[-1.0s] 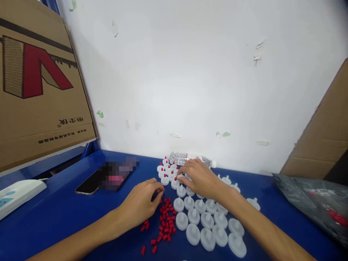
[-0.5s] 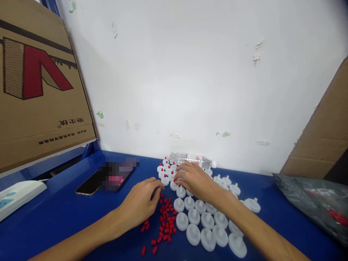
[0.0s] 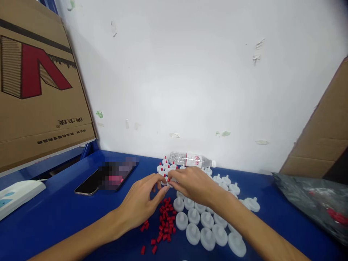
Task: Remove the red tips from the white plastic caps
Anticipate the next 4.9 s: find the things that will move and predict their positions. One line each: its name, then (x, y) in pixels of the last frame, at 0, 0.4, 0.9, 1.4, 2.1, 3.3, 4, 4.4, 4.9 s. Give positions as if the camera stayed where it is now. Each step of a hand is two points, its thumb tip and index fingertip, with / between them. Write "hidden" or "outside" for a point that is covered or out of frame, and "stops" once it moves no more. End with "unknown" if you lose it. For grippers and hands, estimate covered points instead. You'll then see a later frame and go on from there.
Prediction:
white plastic cap: (170, 182) (168, 184) (172, 176) (177, 178) hidden hidden hidden hidden hidden
white plastic cap: hidden hidden hidden hidden hidden (172, 187) (179, 176) hidden hidden
left hand: (168, 185)/(167, 187) (164, 181)/(159, 194) (156, 169)/(151, 186) (164, 188)/(168, 192) (162, 191)/(165, 198) (166, 186)/(164, 194) (165, 183)/(160, 192) (162, 189)/(166, 191) (161, 191)/(164, 195)
right hand: (172, 183)/(172, 183) (165, 187)/(166, 186) (171, 177)/(167, 177) (173, 182)/(171, 179) (171, 179)/(170, 176) (171, 192)/(170, 190) (176, 168)/(178, 174) (173, 175)/(173, 183) (173, 178)/(169, 181)

